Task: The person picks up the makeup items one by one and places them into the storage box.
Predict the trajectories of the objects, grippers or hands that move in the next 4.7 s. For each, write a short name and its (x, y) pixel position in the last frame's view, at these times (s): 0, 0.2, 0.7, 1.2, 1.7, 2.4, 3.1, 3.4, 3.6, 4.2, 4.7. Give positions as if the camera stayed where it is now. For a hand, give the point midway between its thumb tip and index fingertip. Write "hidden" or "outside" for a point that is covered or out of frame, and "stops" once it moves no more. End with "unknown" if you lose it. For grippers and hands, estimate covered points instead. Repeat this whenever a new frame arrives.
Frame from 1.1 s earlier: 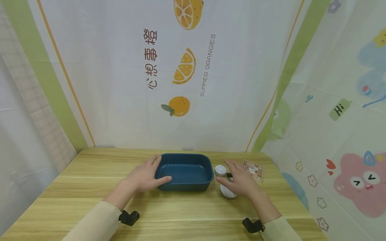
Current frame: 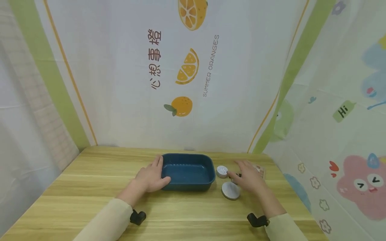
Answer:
small round white jar: (222, 171) (222, 171) (222, 171) (222, 171) (222, 171) (222, 171) (222, 171) (222, 171) (224, 166) (210, 159) (201, 163)
right hand: (228, 166) (230, 168) (227, 170) (222, 170) (221, 172) (219, 172) (219, 172) (219, 171) (219, 166) (206, 159) (196, 164)

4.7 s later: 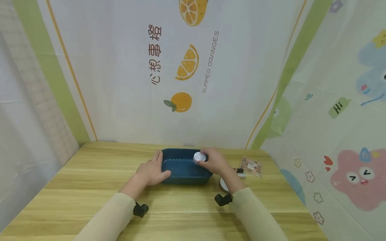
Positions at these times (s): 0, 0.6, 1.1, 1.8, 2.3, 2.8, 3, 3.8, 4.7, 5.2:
small round white jar: (200, 157) (199, 162) (198, 164) stops
right hand: (195, 159) (196, 162) (195, 164) (194, 166) (194, 166) (194, 165) (194, 165) (209, 158) (231, 175) (239, 178)

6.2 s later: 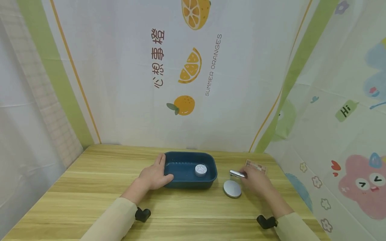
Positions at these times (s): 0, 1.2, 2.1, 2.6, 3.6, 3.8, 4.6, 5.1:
silver makeup tube: (238, 174) (214, 163) (203, 176) stops
right hand: (238, 177) (213, 165) (200, 177) (200, 177) (206, 171) (208, 169) (219, 165) (228, 167)

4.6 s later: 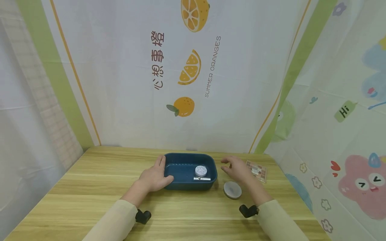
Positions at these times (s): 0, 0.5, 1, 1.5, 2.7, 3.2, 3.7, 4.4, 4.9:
black lipstick with gold band: (241, 175) (241, 175) (238, 174) (239, 174) (238, 174) (235, 169) (230, 165) (225, 161) (217, 157)
right hand: (219, 166) (228, 168) (236, 173) (238, 175) (237, 177) (233, 173) (228, 168) (224, 165) (216, 160)

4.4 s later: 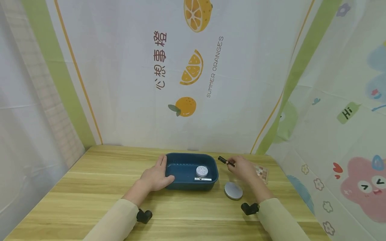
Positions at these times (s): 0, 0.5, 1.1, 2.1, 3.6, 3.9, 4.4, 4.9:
black lipstick with gold band: (226, 161) (219, 158) (207, 157) (188, 168) hidden hidden hidden hidden
right hand: (225, 166) (217, 161) (206, 161) (186, 170) (179, 177) (180, 176) (184, 172) (191, 168)

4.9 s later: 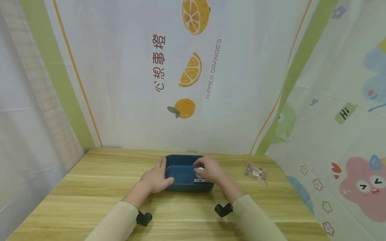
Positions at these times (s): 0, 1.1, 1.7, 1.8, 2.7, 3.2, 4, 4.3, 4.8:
round silver compact: (234, 191) (234, 191) (234, 191) (234, 191) (233, 190) (233, 191) (231, 183) (230, 177) (227, 171)
right hand: (191, 169) (218, 168) (226, 181) (226, 183) (227, 193) (227, 193) (226, 185) (225, 179) (222, 172)

